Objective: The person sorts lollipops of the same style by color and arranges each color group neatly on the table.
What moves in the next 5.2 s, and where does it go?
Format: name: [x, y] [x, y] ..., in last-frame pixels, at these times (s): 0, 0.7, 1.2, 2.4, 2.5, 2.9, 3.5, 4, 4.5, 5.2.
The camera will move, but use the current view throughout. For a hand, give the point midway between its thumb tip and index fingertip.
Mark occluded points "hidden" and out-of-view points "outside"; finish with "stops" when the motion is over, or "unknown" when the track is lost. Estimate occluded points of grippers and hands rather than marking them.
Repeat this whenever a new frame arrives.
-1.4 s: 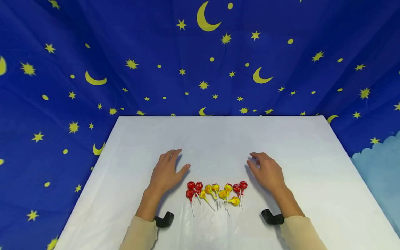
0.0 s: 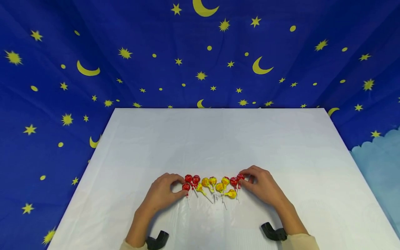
red lollipop: [186, 187] [183, 178] [194, 162] [206, 138] [206, 135] [210, 127] [213, 120] [212, 118] [214, 120] [213, 122]
left hand: [185, 188] [183, 180] [193, 163] [206, 139] [206, 135] [210, 128] [213, 120] [211, 119] [213, 120] [208, 118]

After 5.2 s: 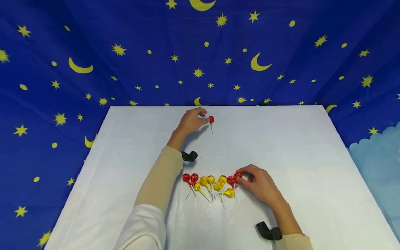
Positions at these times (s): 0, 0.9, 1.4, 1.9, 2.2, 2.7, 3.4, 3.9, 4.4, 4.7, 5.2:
red lollipop: [238, 176] [238, 176] [238, 176] [238, 176] [238, 176] [237, 177] [241, 167] [237, 158] [234, 148] [233, 145] [231, 140]
left hand: [206, 116] [197, 122] [192, 145] [186, 174] [185, 179] stops
right hand: [235, 177] [235, 178] [235, 177] [235, 178] [235, 178] [235, 178] [239, 169] [235, 158] [231, 149] [231, 146] [228, 141]

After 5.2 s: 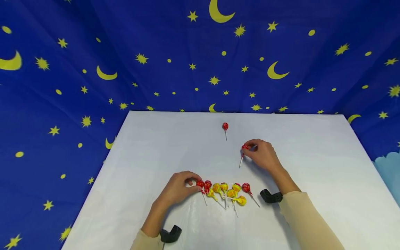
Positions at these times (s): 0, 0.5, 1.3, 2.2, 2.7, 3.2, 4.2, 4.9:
red lollipop: [246, 147] [244, 143] [239, 135] [233, 126] stops
right hand: [243, 148] [242, 144] [237, 136] [231, 126] [229, 125] [230, 124] [235, 126] [233, 146]

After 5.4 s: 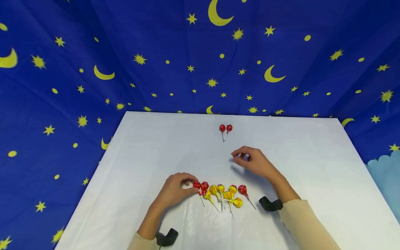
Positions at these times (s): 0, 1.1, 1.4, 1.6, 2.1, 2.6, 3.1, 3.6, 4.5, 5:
red lollipop: [197, 185] [197, 184] [197, 185] [196, 185] [194, 185] [198, 176] [201, 165] [206, 154] [208, 144] [212, 138]
left hand: [196, 186] [195, 186] [196, 186] [196, 186] [193, 185] [196, 177] [200, 166] [204, 155] [208, 144] [211, 138]
right hand: [232, 158] [240, 191] [241, 189] stops

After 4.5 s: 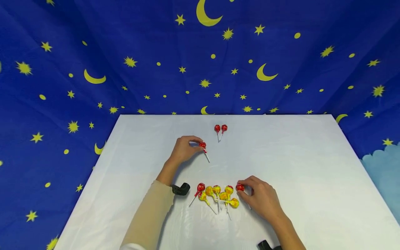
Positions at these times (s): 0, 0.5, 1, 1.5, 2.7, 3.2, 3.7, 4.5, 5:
red lollipop: [202, 145] [206, 139] [207, 136] [209, 134] [211, 130] stops
left hand: [202, 145] [206, 138] [207, 136] [208, 135] [210, 129] [210, 128] [211, 128] [209, 128] [204, 139]

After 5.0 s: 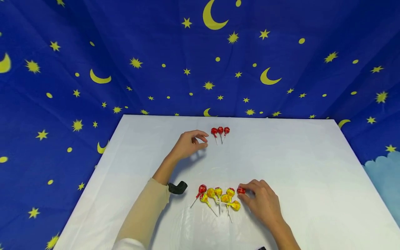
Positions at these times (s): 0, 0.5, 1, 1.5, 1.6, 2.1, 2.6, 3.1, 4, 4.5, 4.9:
red lollipop: [241, 190] [241, 190] [241, 190] [241, 191] [241, 191] [241, 189] [240, 189] [243, 180] [244, 164] [243, 152] [241, 148]
left hand: [206, 140] [204, 152] [203, 167] [203, 188] stops
right hand: [238, 192] [238, 192] [239, 191] [238, 192] [239, 191] [239, 192] [238, 191] [240, 181] [242, 165] [242, 153] [239, 148]

